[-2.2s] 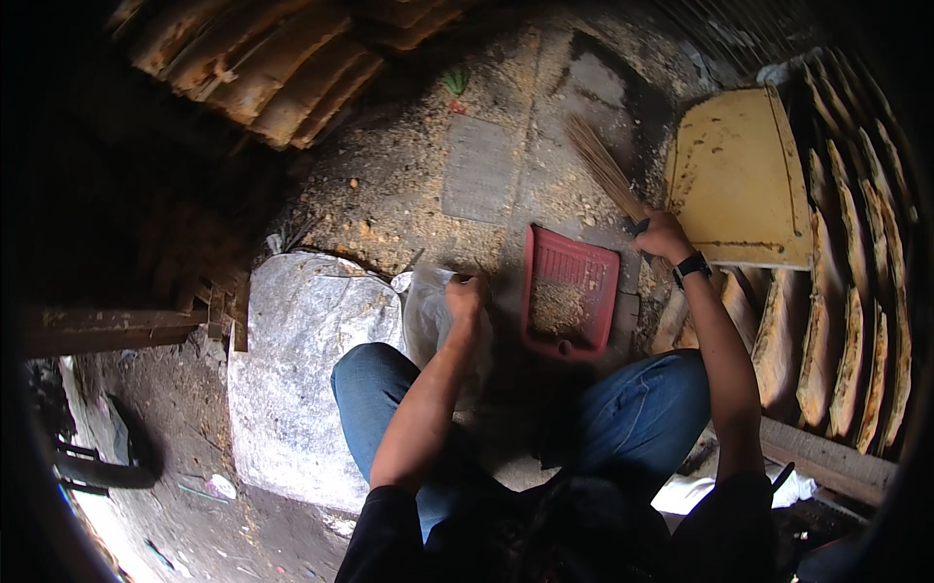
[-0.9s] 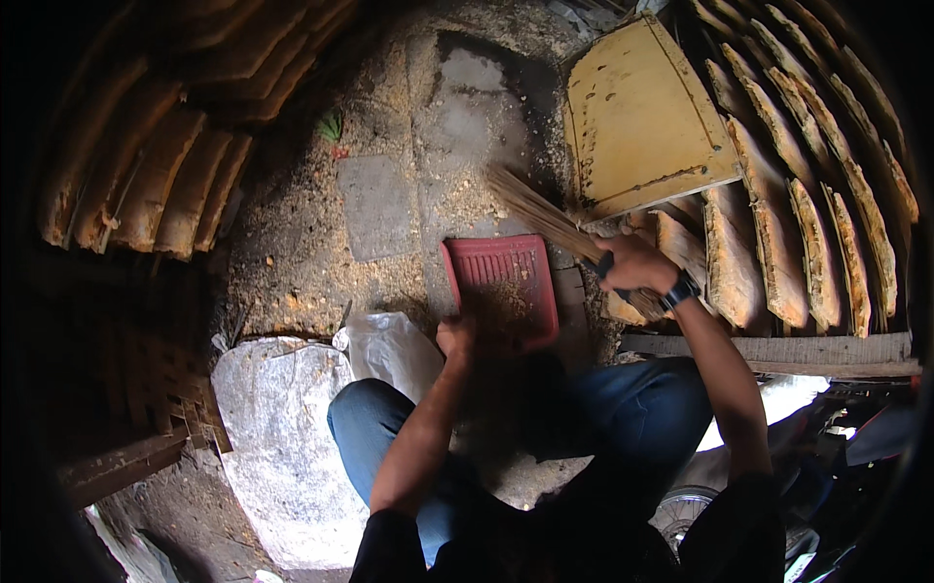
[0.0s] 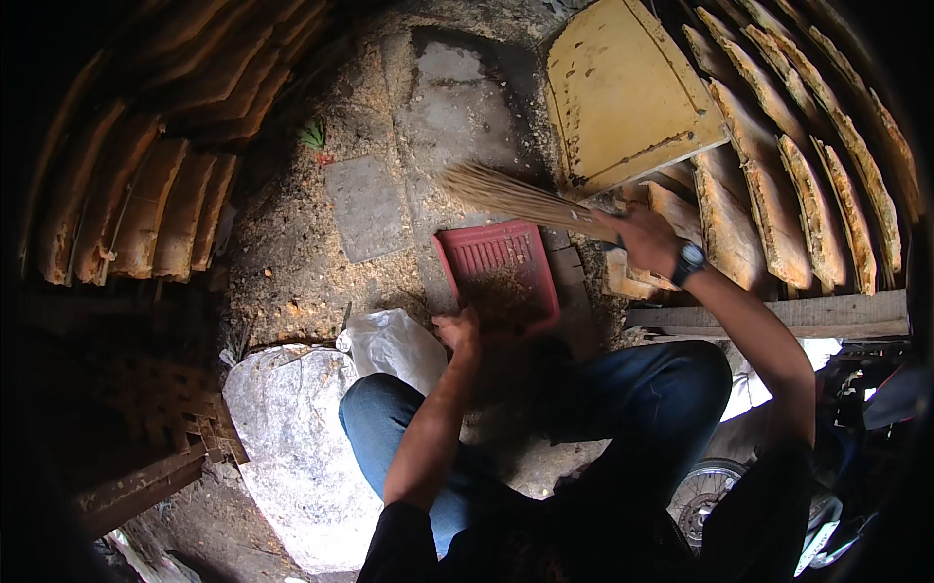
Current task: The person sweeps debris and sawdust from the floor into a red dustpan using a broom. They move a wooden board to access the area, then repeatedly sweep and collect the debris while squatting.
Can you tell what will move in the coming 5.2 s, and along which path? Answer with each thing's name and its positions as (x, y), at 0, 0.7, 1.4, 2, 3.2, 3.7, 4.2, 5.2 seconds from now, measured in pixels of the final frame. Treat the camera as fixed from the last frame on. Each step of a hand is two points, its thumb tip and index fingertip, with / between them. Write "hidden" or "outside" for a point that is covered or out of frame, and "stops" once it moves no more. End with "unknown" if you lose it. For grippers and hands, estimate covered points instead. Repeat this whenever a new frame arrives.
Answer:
stick hand broom: (543, 207) (551, 189) (501, 136) (588, 240) (591, 209) (564, 251) (599, 257) (632, 186)
red plastic dustpan: (498, 278) (498, 281) (491, 282) (505, 288) (498, 282) (500, 289) (499, 286) (504, 258)
left hand: (467, 307)/(441, 314) (468, 305)/(449, 308) (447, 304)/(444, 308) (443, 306)/(439, 308) (447, 304)/(444, 303) (467, 318)/(456, 317) (472, 317)/(468, 312) (465, 312)/(464, 303)
right hand: (632, 249)/(598, 208) (644, 223)/(604, 184) (602, 161)/(558, 127) (717, 226)/(656, 199) (724, 232)/(672, 191) (692, 266)/(646, 236) (743, 308)/(697, 268) (763, 301)/(735, 233)

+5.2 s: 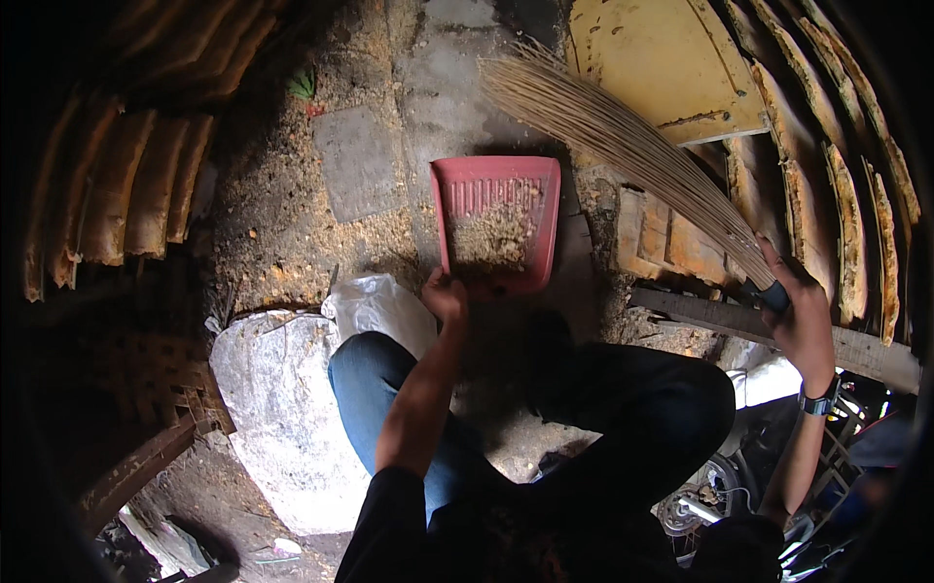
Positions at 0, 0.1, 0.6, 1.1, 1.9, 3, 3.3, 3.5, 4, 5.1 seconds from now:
stick hand broom: (649, 160) (645, 149) (685, 138) hidden hidden (872, 368) (831, 310) (816, 199) (712, 72) outside
red plastic dustpan: (495, 223) (489, 219) (469, 230) (451, 332) hidden hidden (466, 488) (473, 253) (451, 182) (440, 144)
left hand: (450, 279)/(450, 268) (443, 276)/(439, 265) (435, 291)/(430, 281) (406, 475)/(392, 453) unknown
right hand: (780, 318)/(764, 239) (773, 309)/(760, 228) (766, 316)/(781, 247) unknown

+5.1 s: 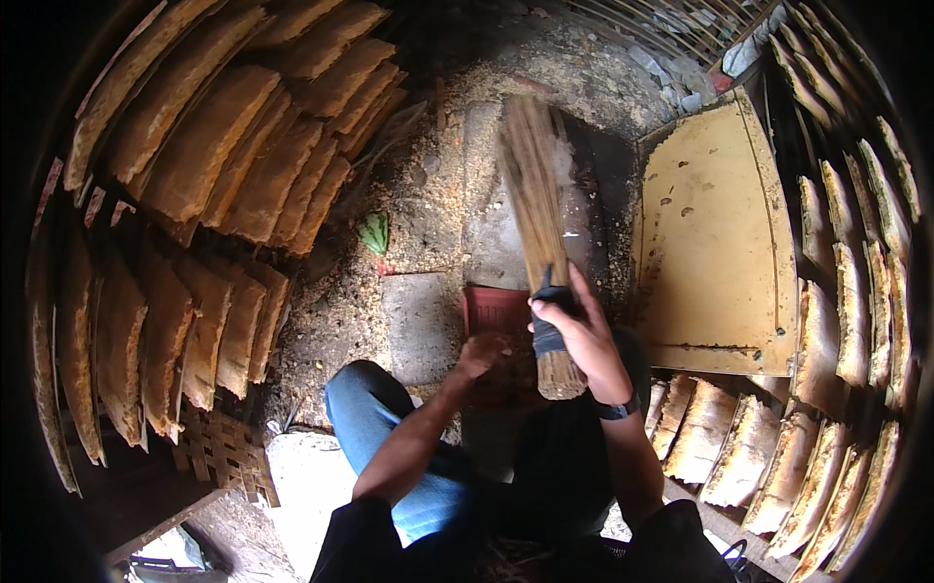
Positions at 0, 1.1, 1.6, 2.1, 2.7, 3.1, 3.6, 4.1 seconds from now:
stick hand broom: (539, 226) (470, 275) (444, 252) (474, 255) (490, 249) (496, 242) (427, 338) (384, 353)
left hand: (515, 348)/(520, 340) (536, 399)/(544, 388) (544, 394)/(547, 381) (542, 397)/(551, 387) (546, 388)/(555, 378) (554, 390)/(558, 379) (567, 402)/(572, 396) (582, 407)/(587, 392)
right hand: (546, 304)/(566, 263) (482, 337)/(493, 289) (462, 313)/(474, 266) (488, 321)/(503, 270) (505, 319)/(509, 268) (520, 289)/(513, 245) (581, 363)/(520, 349) (488, 341)/(435, 348)

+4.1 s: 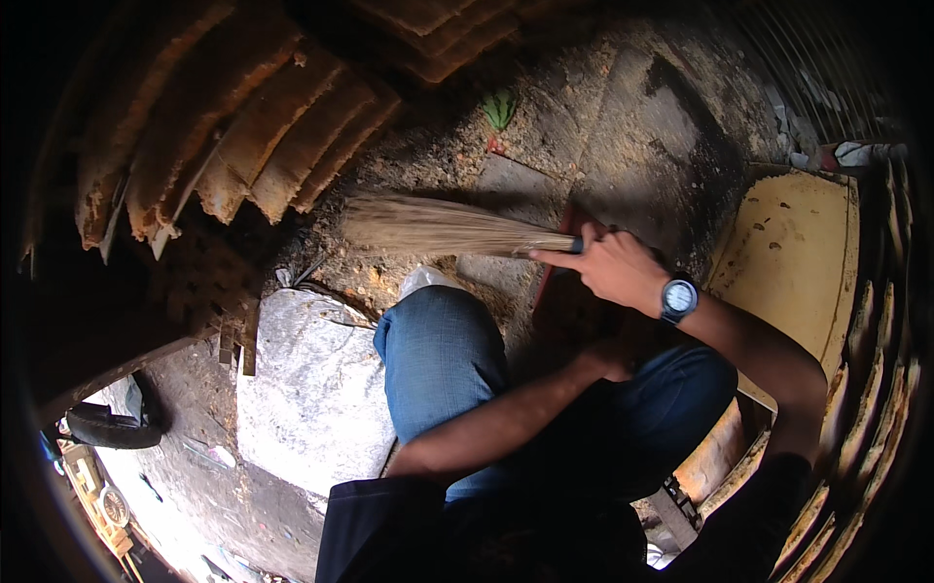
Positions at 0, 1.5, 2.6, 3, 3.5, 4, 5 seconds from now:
stick hand broom: (474, 232) (502, 303) (583, 234) (631, 240) (628, 179) (591, 233) (672, 215)
clear plastic bag: (426, 281) (426, 281) (426, 281) (334, 343) (279, 366) stops
left hand: (633, 373)/(637, 359) (643, 370)/(638, 366) (374, 308)/(358, 297) (299, 381)/(299, 374) (626, 469)/(623, 444) (634, 396)/(629, 378) (652, 362)/(643, 352)
right hand: (601, 265)/(543, 249) (660, 334)/(613, 318) (700, 339)/(679, 301) (704, 327)/(688, 284) (671, 283)/(674, 222) (626, 320)/(625, 253) (682, 299)/(692, 246)

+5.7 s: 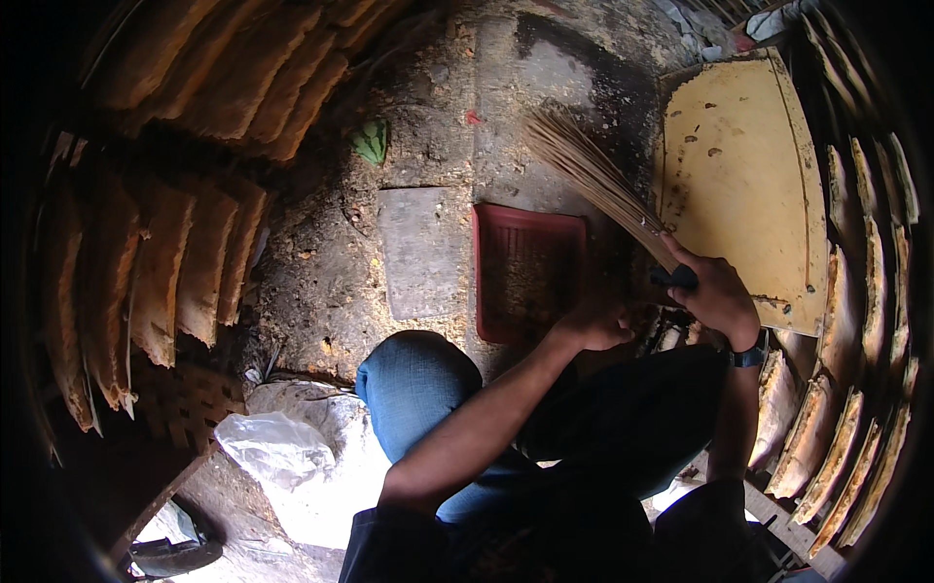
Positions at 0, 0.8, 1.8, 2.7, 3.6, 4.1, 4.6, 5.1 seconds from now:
stick hand broom: (610, 197) (608, 200) (610, 133) (580, 159) (621, 163) (607, 166) (581, 113) (629, 92)
left hand: (632, 336)/(624, 330) (627, 336)/(616, 332) (601, 322)/(602, 317) (596, 315)/(601, 309) (610, 310)/(606, 306) (613, 310)/(610, 306) (616, 299)/(618, 297) (619, 294)/(618, 292)
right hand: (675, 293)/(663, 232) (682, 294)/(667, 232) (636, 195)/(642, 154) (620, 221)/(619, 175) (656, 238)/(659, 191) (648, 243)/(649, 195) (618, 172)/(610, 128) (691, 164)/(694, 129)

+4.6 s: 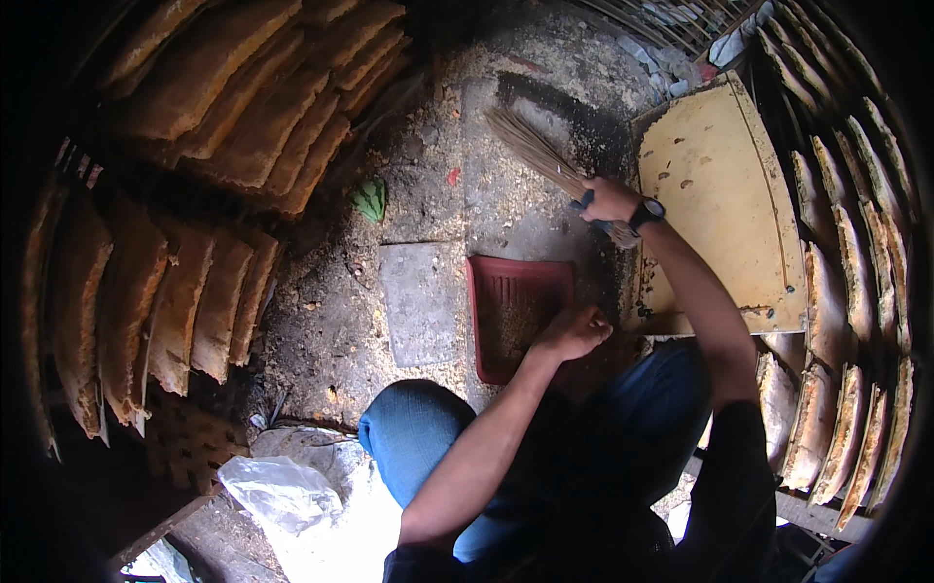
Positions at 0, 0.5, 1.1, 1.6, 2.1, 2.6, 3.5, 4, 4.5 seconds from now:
stick hand broom: (552, 165) (592, 140) (570, 205) (619, 171) (612, 266) (612, 193) (605, 227) (610, 284) (604, 291)
left hand: (600, 331)/(601, 328) (602, 325)/(600, 324) (591, 320)/(590, 320) (597, 324)/(594, 319) (591, 324)/(586, 322) (599, 331)/(594, 325) (609, 338)/(606, 330) (612, 356)/(608, 349) (616, 348)/(610, 343)
right hand: (590, 215)/(579, 176) (654, 197)/(654, 164) (645, 268)/(625, 222) (659, 233)/(656, 197) (710, 324)/(682, 282) (722, 260)/(695, 212) (730, 278)/(685, 234) (750, 301)/(696, 268) (734, 309)/(685, 276)

